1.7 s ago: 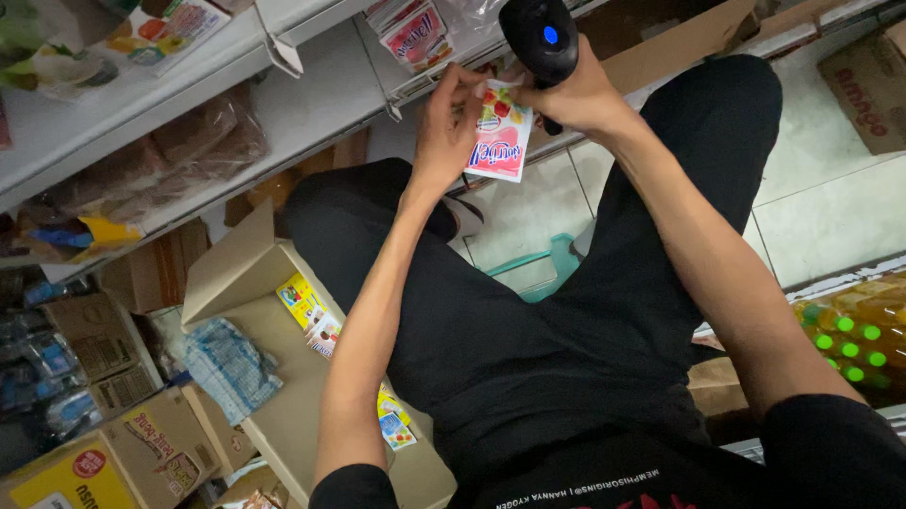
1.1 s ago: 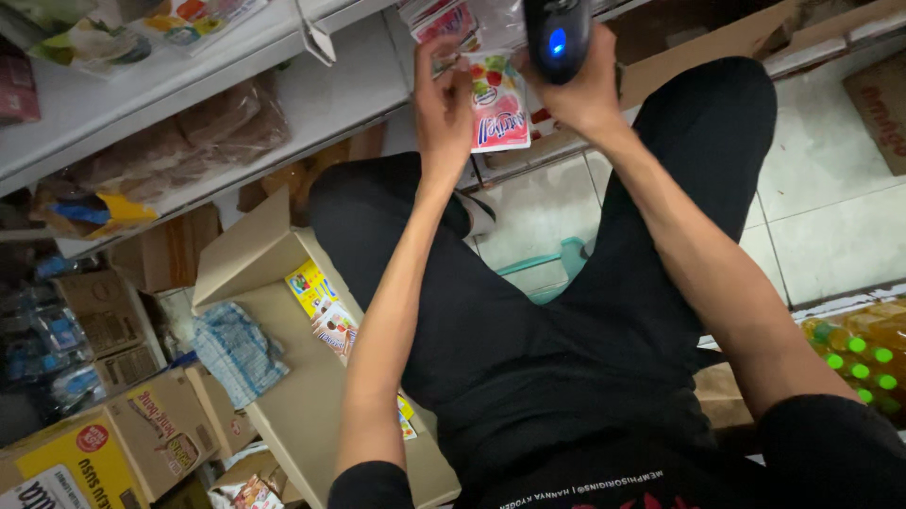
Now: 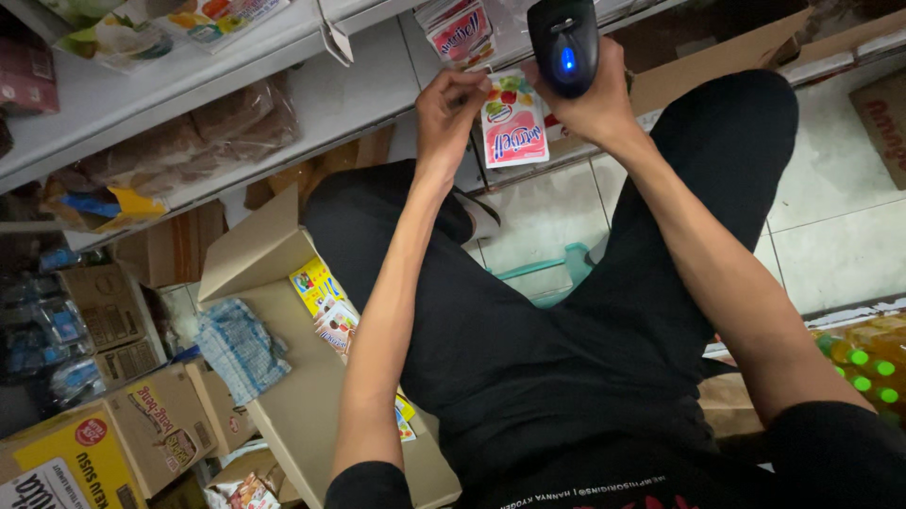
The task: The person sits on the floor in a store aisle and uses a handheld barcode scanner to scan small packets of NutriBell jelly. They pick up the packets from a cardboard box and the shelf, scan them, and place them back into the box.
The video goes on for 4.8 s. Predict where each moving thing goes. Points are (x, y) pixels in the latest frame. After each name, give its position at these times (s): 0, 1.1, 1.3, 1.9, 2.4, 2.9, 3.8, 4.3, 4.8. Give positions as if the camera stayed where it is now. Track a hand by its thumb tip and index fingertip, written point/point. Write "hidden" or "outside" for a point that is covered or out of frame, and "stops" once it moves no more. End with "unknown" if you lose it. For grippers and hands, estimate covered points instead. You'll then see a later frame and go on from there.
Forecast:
black handheld barcode scanner: (563, 45) (572, 48) (579, 42) (579, 41) (595, 41) (557, 87) (512, 153) (531, 134) (538, 133)
pink Nutrijell packet: (512, 122) (518, 106) (519, 102) (515, 101) (520, 96) (499, 91) (434, 58) (428, 37) (427, 43)
left hand: (488, 86)/(486, 77) (487, 89)/(482, 85) (484, 78)/(482, 74) (480, 84)/(479, 64) (477, 69)/(477, 62) (504, 121)/(494, 73) (446, 58)/(434, 37) (430, 45)/(424, 30) (438, 50)/(427, 38)
right hand: (534, 75)/(567, 57) (536, 111)/(555, 87) (537, 109)/(560, 78) (534, 106)/(556, 70) (537, 101)/(564, 73) (546, 109)/(560, 79) (518, 144)/(526, 130) (523, 120)/(538, 107) (538, 121)/(548, 106)

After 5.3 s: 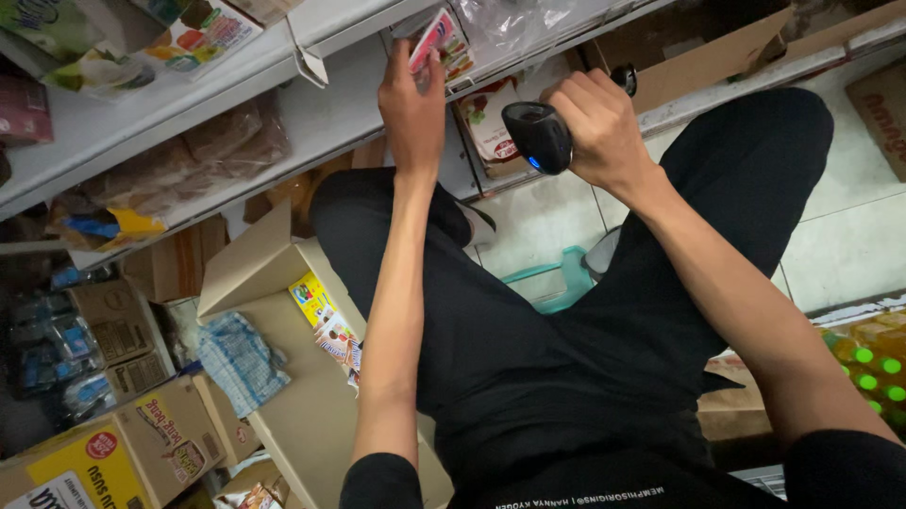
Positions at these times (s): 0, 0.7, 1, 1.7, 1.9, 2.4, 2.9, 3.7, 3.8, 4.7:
black handheld barcode scanner: (539, 136) (540, 134) (536, 138) (565, 92) (583, 54) (584, 90) (668, 125) (694, 118) (689, 112) (555, 206)
pink Nutrijell packet: (429, 42) (454, 45) hidden hidden hidden hidden hidden hidden hidden hidden
pink display box of jelly packets: (450, 49) (450, 49) (451, 46) (433, 53) (433, 94) (500, 183) (622, 190) (668, 167) (662, 168) (421, 319)
left hand: (433, 55)/(426, 45) (462, 62)/(442, 29) (465, 36)/outside (466, 60)/(416, 27) (450, 87)/(389, 49) (518, 156)/(469, 115) (596, 187)/(601, 153) (609, 174)/(612, 107) (611, 182)/(572, 90) (498, 300)/(437, 257)
right hand: (539, 123)/(552, 111) (550, 126)/(551, 109) (538, 140)/(554, 121) (539, 128)/(555, 103) (535, 108)/(552, 66) (537, 146)/(545, 100) (625, 160)/(628, 126) (642, 153)/(647, 126) (633, 154)/(638, 122) (543, 270)/(537, 218)

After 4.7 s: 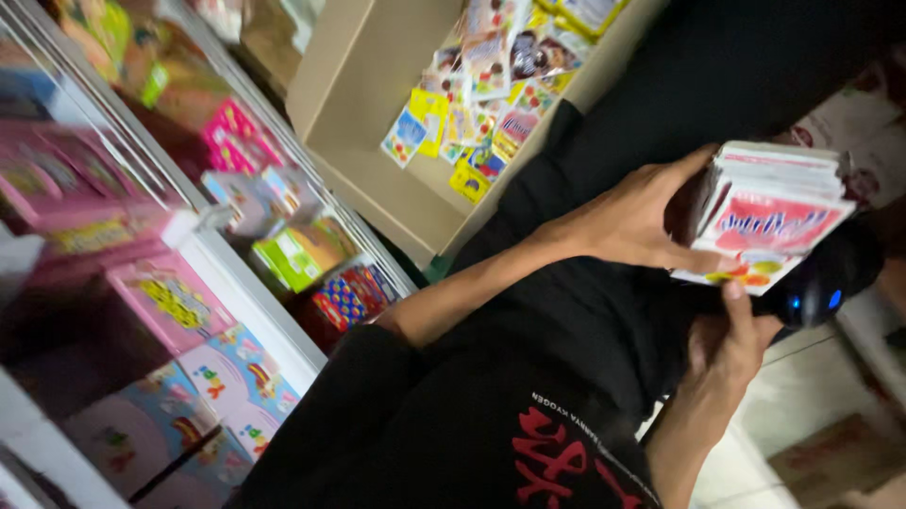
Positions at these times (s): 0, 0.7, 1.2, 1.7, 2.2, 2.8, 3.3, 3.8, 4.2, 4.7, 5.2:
black handheld barcode scanner: (828, 280) (774, 282) (826, 218) outside outside outside outside (855, 486) (820, 468) (848, 490) (801, 480)
pink display box of jelly packets: (764, 219) (671, 225) (743, 136) (877, 35) outside outside outside stops
pink Nutrijell packet: hidden (499, 79) (543, 58) (597, 33) (751, 174) (735, 239) (884, 277) outside (902, 391) (903, 424) outside
left hand: (714, 265)/(728, 153) (594, 101)/(632, 111) (534, 105)/(528, 99) (559, 18)/outside (708, 145)/(704, 156) (702, 209)/(718, 213) (868, 245)/(869, 225) outside (869, 357)/(891, 357) (903, 393)/outside outside
right hand: (723, 284)/(778, 251) (664, 285)/(717, 249) (682, 220)/(758, 170) (828, 65)/(881, 49) outside outside (893, 361)/(903, 355) (813, 461)/(848, 481) (784, 471)/(791, 475) (801, 451)/(804, 473) (754, 465)/(769, 488)

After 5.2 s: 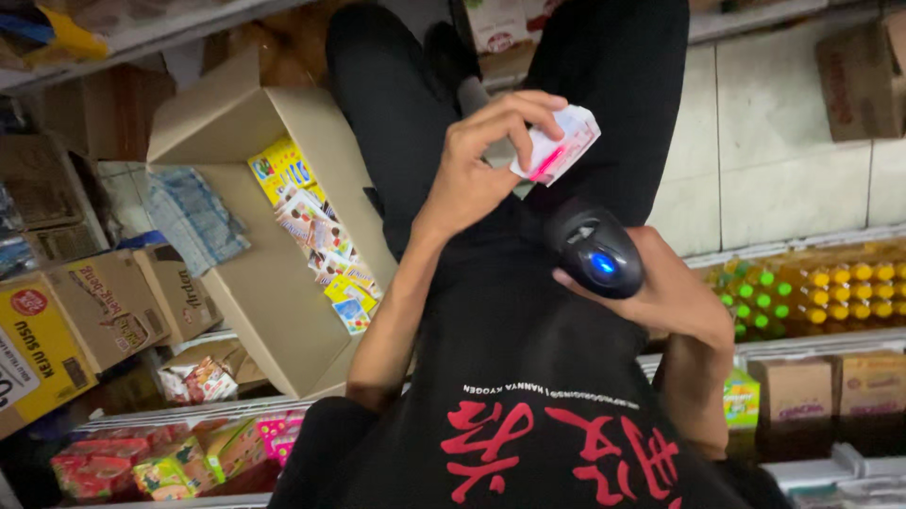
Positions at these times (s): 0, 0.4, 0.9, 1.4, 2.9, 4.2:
black handheld barcode scanner: (596, 252) (596, 230) (586, 163) (534, 32) (623, 72) (670, 77)
pink display box of jelly packets: outside outside outside outside (497, 43) (566, 52)
pink Nutrijell packet: (555, 144) (535, 170) (511, 184) (453, 62) (557, 101) (592, 101)
left hand: (542, 160)/(518, 161) (516, 162)/(503, 165) (496, 165)/(487, 158) (411, 56)/(391, 34) (517, 148)/(491, 67) (544, 159)/(554, 135)
right hand: (564, 282)/(596, 277) (554, 260)/(580, 235) (534, 208)/(555, 192) (477, 68)/(492, 48) (582, 111)/(599, 90) (607, 105)/(626, 92)

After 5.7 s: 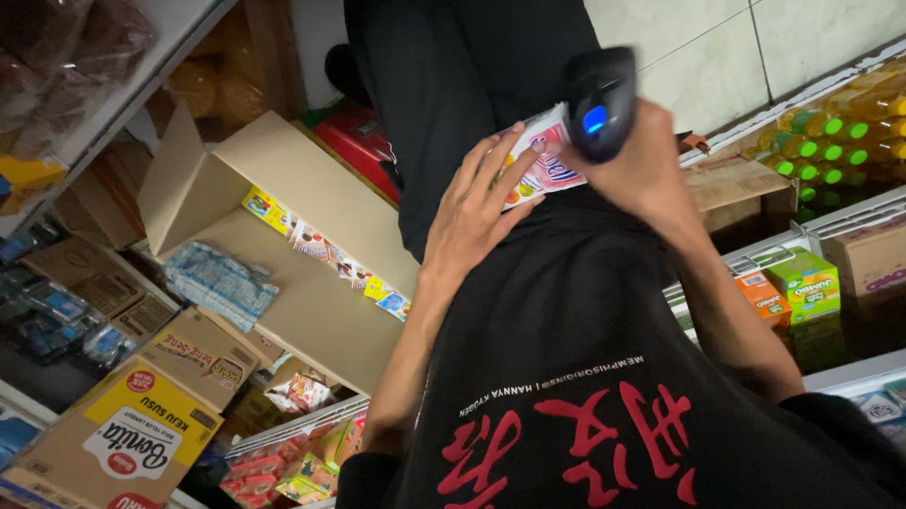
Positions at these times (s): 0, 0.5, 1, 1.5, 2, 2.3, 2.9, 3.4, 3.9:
black handheld barcode scanner: (599, 105) (639, 96) (563, 123) (505, 146) (435, 148) (384, 159) (428, 146) (467, 143) (414, 192)
pink display box of jelly packets: (535, 167) (530, 151) (494, 173) (448, 229) (408, 270) (341, 255) (370, 231) (284, 192) outside
left hand: (535, 202)/(534, 147) (536, 204)/(476, 118) (510, 232)/(458, 152) (477, 308)/(341, 219) (402, 397)/(247, 271) (357, 343)/(292, 235) (370, 311)/(335, 211) (343, 225)/(283, 186) (69, 82)/outside
right hand: (559, 142)/(594, 120) (590, 160)/(583, 107) (528, 221)/(516, 125) (493, 238)/(463, 146) (456, 227)/(414, 159) (379, 233)/(356, 160) (407, 215)/(388, 159) (429, 200)/(412, 151) (399, 251)/(389, 215)

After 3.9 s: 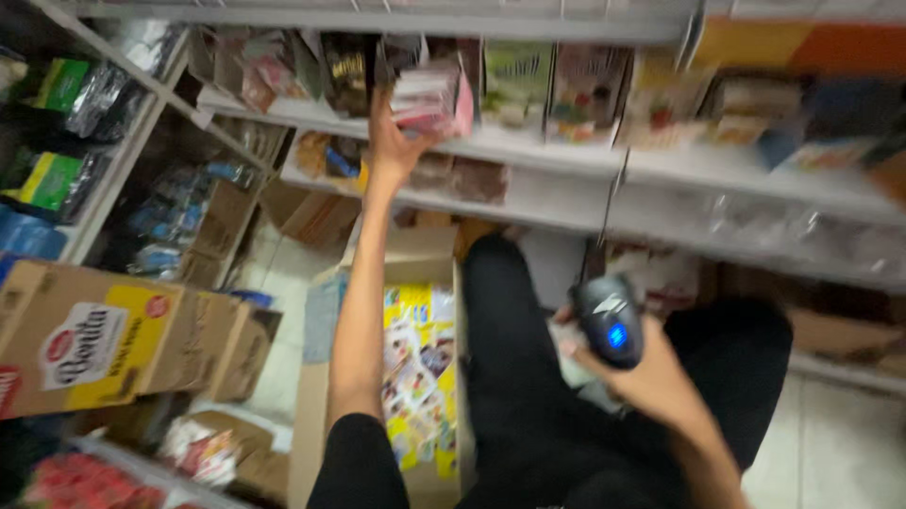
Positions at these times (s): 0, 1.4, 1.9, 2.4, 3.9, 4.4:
black handheld barcode scanner: (609, 321) (516, 317) (518, 310) (517, 311) (859, 347) (765, 364)
yellow Nutrijell packet: hidden (417, 372) (417, 372) hidden (720, 335) hidden
left hand: (452, 130)/(401, 78) (501, 354)/(489, 320) (501, 375)/(492, 356) (476, 389)/(465, 376) (668, 292)/(676, 230) (710, 309)/(720, 265)
right hand: (568, 348)/(574, 322) (505, 336)/(504, 344) (508, 329)/(508, 335) (505, 328)/(507, 336) (762, 349)/(794, 345) (756, 374)/(777, 366)

